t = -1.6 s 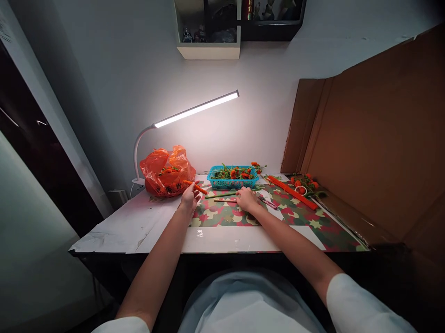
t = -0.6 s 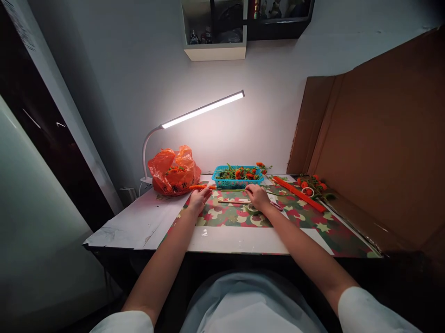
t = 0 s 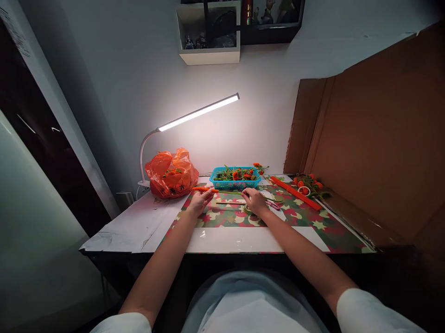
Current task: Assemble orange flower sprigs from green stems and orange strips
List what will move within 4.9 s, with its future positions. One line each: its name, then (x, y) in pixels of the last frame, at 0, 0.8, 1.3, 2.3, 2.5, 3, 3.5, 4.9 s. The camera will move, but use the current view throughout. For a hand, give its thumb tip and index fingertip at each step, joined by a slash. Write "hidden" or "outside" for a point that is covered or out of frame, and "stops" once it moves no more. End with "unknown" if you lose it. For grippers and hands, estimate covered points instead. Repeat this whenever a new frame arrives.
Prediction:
orange tubular strip: (204, 190) (218, 194) (213, 193) (215, 193) (216, 194) (211, 192) (217, 194) (227, 199)
left hand: (213, 190)/(210, 188) (227, 196)/(224, 194) (223, 192)/(220, 192) (225, 193)/(222, 193) (227, 195)/(223, 194) (215, 188)/(214, 190) (224, 191)/(219, 191) (227, 202)/(230, 204)
right hand: (243, 194)/(242, 196) (235, 197)/(235, 200) (240, 196)/(239, 198) (240, 198)/(238, 200) (239, 199)/(237, 202) (245, 190)/(247, 190) (240, 190)/(242, 193) (239, 194)/(233, 193)

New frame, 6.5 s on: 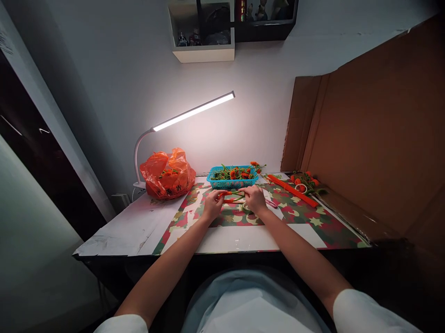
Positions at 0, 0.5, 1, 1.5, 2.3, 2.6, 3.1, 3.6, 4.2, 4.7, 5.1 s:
long green stem: (239, 194) (238, 196) (236, 197) (235, 199) (236, 203) (234, 206) (237, 200) (239, 198) (239, 205) stops
left hand: (224, 195)/(228, 193) (226, 193)/(224, 189) (228, 195)/(227, 194) (227, 195)/(225, 194) (231, 199)/(227, 198) (229, 199)/(226, 198) (228, 197)/(227, 195) (225, 193)/(224, 191) (231, 201)/(231, 199) stops
right hand: (245, 192)/(237, 192) (241, 194)/(235, 192) (240, 196)/(238, 197) (239, 197)/(236, 199) (238, 197)/(236, 198) (236, 199)/(233, 199) (241, 196)/(237, 197) stops

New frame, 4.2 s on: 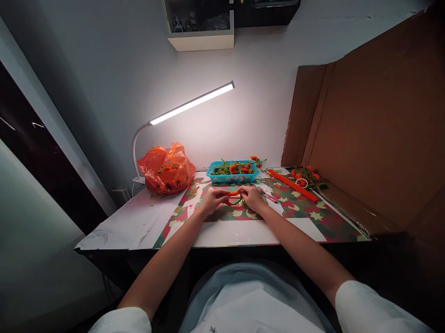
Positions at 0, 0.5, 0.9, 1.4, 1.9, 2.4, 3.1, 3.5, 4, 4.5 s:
orange tubular strip: (228, 198) (228, 191) (229, 194) (228, 190) (228, 190) (229, 196) (226, 194) (227, 192) (217, 191) (213, 190)
long green stem: (238, 200) (238, 194) (238, 197) (238, 195) (239, 195) (239, 196) (236, 200) (238, 197) (238, 186) (232, 186)
left hand: (231, 196)/(231, 194) (228, 192)/(227, 190) (230, 195)/(229, 194) (229, 191)/(227, 190) (229, 191)/(228, 189) (230, 195)/(230, 194) (229, 192)/(229, 191) (228, 192)/(228, 191) (221, 189)/(220, 186) (215, 186)/(215, 186)
right hand: (241, 192)/(237, 194) (242, 188)/(237, 189) (241, 189)/(236, 191) (242, 189)/(237, 189) (243, 187)/(239, 188) (243, 188)/(238, 189) (241, 191)/(236, 193) (242, 188)/(238, 189) (243, 182)/(243, 185) (232, 199)/(230, 193)

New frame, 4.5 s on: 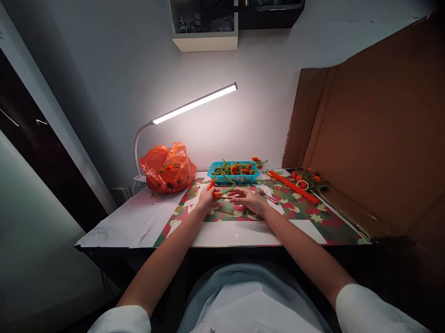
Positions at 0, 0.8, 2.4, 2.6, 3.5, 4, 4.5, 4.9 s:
orange tubular strip: (213, 191) (219, 190) (226, 189) (224, 187) (229, 192) stops
long green stem: (232, 187) (234, 189) (239, 194) (239, 194) (237, 199) stops
left hand: (216, 186)/(215, 186) (219, 193)/(222, 192) (229, 189)/(225, 186) (226, 187)/(223, 184) (230, 192)/(230, 190) (227, 188)/(226, 186) stops
right hand: (232, 199)/(230, 194) (238, 185)/(238, 186) (243, 190)/(238, 187) (242, 188)/(239, 184) (241, 190)/(240, 192) (239, 189)/(239, 189) (241, 191)/(238, 191) (237, 189)/(238, 190)

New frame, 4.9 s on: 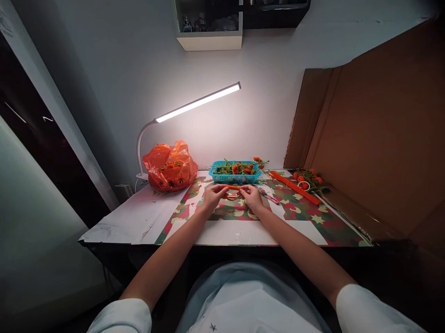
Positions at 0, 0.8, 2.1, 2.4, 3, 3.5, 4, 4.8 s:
long green stem: (236, 197) (234, 196) (233, 200) (232, 198) (235, 195) (241, 196) (241, 190) (243, 186)
right hand: (238, 188)/(239, 190) (235, 190)/(238, 190) (234, 193)/(238, 193) (234, 194)/(236, 193) (236, 191)/(239, 190) (239, 190)/(242, 189) (241, 185)/(241, 185) (249, 178)/(250, 182)

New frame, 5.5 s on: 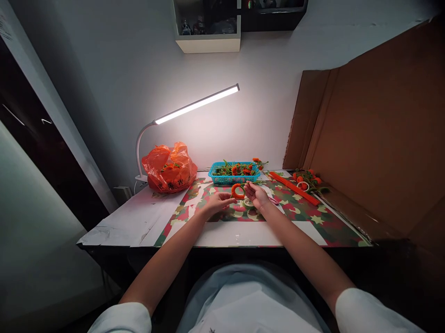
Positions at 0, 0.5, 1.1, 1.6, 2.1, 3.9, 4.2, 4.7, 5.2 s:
orange tubular strip: (236, 191) (241, 198) (244, 198) (245, 198) (242, 196) (234, 204) (236, 199) (232, 197) (232, 200)
long green stem: (245, 188) (248, 188) (252, 187) (253, 187) (251, 186) (243, 184) (244, 185) (235, 178) (231, 181)
left hand: (237, 199)/(237, 201) (237, 207)/(236, 215) (237, 211)/(234, 219) (238, 211)/(234, 220) (238, 211)/(234, 219) (239, 199)/(235, 210) (236, 196)/(236, 200) (233, 193)/(234, 195) (234, 196)/(235, 199)
right hand: (248, 180)/(249, 182) (251, 180)/(253, 181) (257, 177)/(259, 178) (260, 177)/(261, 177) (261, 177)/(262, 177) (233, 190)/(236, 194) (236, 187)/(237, 190) (233, 194)/(233, 193) (232, 197)/(231, 197)

